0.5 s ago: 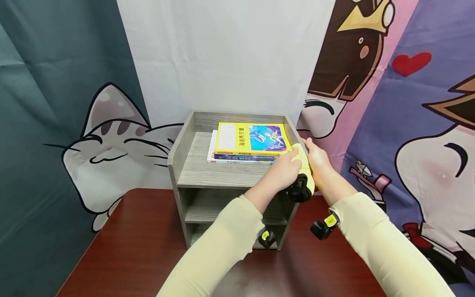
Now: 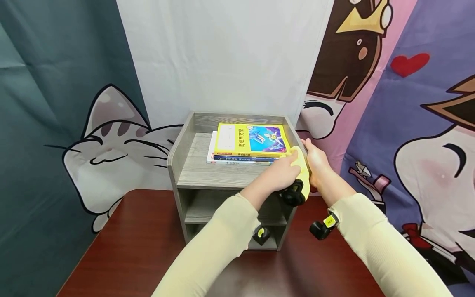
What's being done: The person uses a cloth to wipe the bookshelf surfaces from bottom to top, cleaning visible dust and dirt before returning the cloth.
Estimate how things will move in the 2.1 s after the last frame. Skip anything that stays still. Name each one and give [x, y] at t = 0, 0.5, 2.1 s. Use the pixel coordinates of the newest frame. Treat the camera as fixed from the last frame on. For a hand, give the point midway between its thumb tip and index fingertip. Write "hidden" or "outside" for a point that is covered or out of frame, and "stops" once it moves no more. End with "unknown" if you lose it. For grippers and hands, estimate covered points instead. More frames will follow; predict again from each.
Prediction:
yellow cleaning cloth: [299, 175] [294, 174] [201, 171]
left hand: [300, 159] [299, 166] [210, 174]

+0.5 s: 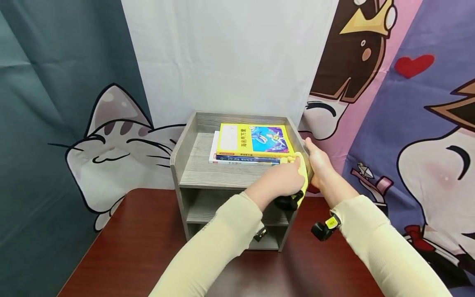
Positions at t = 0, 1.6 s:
yellow cleaning cloth: [297, 175] [204, 171]
left hand: [302, 167] [213, 174]

